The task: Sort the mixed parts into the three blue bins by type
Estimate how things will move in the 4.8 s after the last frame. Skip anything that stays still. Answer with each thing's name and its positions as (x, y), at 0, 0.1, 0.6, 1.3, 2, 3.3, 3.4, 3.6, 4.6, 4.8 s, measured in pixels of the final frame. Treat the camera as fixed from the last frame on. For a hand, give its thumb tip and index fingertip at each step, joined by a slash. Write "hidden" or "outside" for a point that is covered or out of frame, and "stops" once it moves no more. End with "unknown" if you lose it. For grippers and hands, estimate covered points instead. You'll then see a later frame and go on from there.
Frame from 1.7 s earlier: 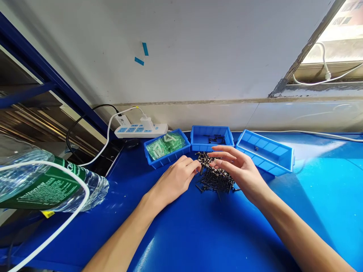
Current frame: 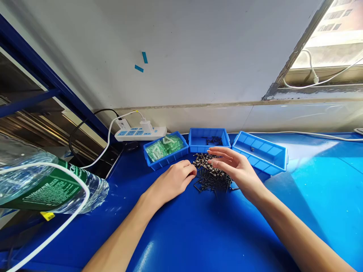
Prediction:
left hand: (193, 175)/(196, 178) (193, 174)/(195, 178) (196, 170)/(196, 169) (192, 173)/(195, 177) (199, 171)/(199, 170) (194, 167)/(200, 161) (196, 167)/(200, 154) (200, 171)/(200, 158) (189, 172)/(190, 176) (191, 169)/(193, 173)
right hand: (210, 161)/(207, 151) (211, 161)/(207, 152) (202, 175)/(198, 171) (213, 157)/(209, 147) (204, 172)/(200, 170) (209, 162)/(205, 157) (206, 168)/(202, 162) (203, 173)/(200, 173) (215, 157)/(210, 145) (210, 162)/(207, 157)

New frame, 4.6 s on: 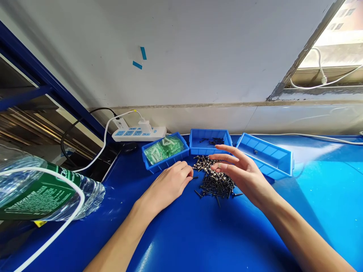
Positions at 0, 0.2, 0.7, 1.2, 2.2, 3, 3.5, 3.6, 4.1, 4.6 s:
black screw: (195, 178) (194, 171) (204, 176) hidden hidden hidden hidden hidden hidden hidden
black screw: hidden hidden hidden (199, 194) (203, 183) (200, 174) (206, 175) (208, 174) hidden hidden
black screw: hidden hidden hidden hidden hidden hidden hidden hidden (195, 186) (202, 171)
left hand: (189, 176)/(190, 180) (191, 173)/(194, 177) (201, 180)/(201, 181) (195, 191)/(195, 197) (201, 185)/(202, 185) (197, 174)/(199, 179) (202, 177)/(202, 178) (202, 180)/(201, 180) (192, 187)/(191, 189) (197, 173)/(199, 174)
right hand: (218, 163)/(213, 148) (212, 167)/(209, 162) (205, 179)/(203, 177) (219, 160)/(218, 142) (213, 169)/(211, 154) (210, 171)/(206, 161) (208, 176)/(206, 175) (210, 172)/(208, 176) (218, 160)/(213, 149) (209, 172)/(204, 168)

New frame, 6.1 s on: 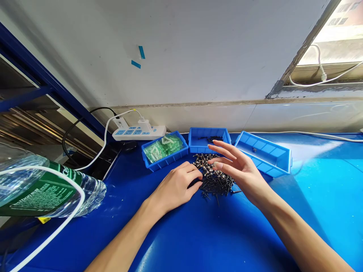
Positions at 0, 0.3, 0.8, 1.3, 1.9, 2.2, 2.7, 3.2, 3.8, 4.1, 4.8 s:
black screw: hidden (196, 179) (200, 169) (204, 172) (206, 173) (207, 175) hidden hidden hidden hidden hidden
left hand: (199, 181)/(201, 182) (189, 180)/(197, 177) (196, 170)/(203, 169) (202, 169)/(203, 171) (205, 171)/(205, 175) (209, 173)/(206, 179) (200, 183)/(199, 184) (197, 180)/(199, 183) (195, 177)/(197, 181) (195, 174)/(198, 177) (203, 179)/(202, 177)
right hand: (214, 163)/(212, 142) (215, 162)/(211, 144) (211, 164)/(207, 157) (207, 173)/(205, 169) (208, 175)/(204, 173) (209, 175)/(205, 172) (224, 150)/(214, 139) (222, 153)/(211, 147) (221, 154)/(211, 150) (219, 155)/(211, 153) (208, 170)/(208, 174)

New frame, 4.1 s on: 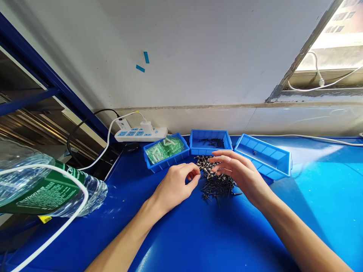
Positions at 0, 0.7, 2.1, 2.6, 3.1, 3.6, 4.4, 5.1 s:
left hand: (196, 176)/(199, 179) (204, 180)/(203, 178) (201, 175)/(201, 167) (203, 179)/(210, 179) (199, 179)/(204, 181) (193, 177)/(201, 172) (198, 174)/(195, 164) (195, 177)/(196, 177)
right hand: (220, 157)/(211, 155) (209, 171)/(209, 176) (206, 178)/(202, 176) (218, 161)/(215, 152) (218, 160)/(214, 153) (214, 165)/(210, 162) (206, 181)/(201, 178) (215, 160)/(214, 145)

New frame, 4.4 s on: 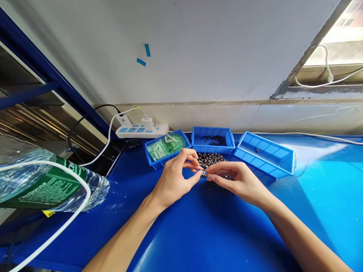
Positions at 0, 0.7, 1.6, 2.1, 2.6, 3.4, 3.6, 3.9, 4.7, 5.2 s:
small metal nut: hidden hidden hidden hidden hidden (200, 166) (203, 165) (208, 171) hidden hidden
left hand: (200, 172)/(197, 162) (197, 174)/(197, 174) (202, 169)/(202, 169) (203, 175)/(205, 176) (203, 178)/(209, 179) (196, 166)/(204, 165) (203, 166)/(203, 158) (210, 169)/(202, 161) (203, 176)/(209, 175) (202, 176)/(205, 181)
right hand: (208, 178)/(203, 175) (217, 158)/(216, 143) (209, 173)/(205, 169) (211, 171)/(208, 168) (220, 158)/(217, 143) (216, 162)/(212, 154) (210, 167)/(208, 160) (207, 175)/(206, 173) (254, 147)/(248, 147) (237, 154)/(229, 155)

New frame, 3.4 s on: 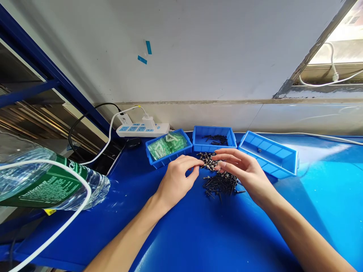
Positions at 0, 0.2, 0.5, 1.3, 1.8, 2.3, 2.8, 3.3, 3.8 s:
small metal nut: (202, 165) (204, 164) (210, 171) hidden hidden hidden hidden hidden hidden
small metal nut: hidden hidden hidden hidden (207, 177) (209, 171) (215, 171) hidden hidden
left hand: (197, 165)/(206, 165) (204, 165)/(204, 157) (211, 169)/(204, 160) (205, 175)/(210, 175) (204, 176)/(206, 180) (205, 172)/(208, 172) (208, 178)/(209, 169) (204, 181)/(204, 184) (204, 171)/(207, 173)
right hand: (218, 162)/(214, 154) (212, 167)/(209, 159) (209, 175)/(207, 173) (257, 147)/(251, 146) (239, 154)/(231, 155) (216, 174)/(210, 172) (214, 173)/(214, 172) (254, 146)/(250, 141) (225, 163)/(218, 162)

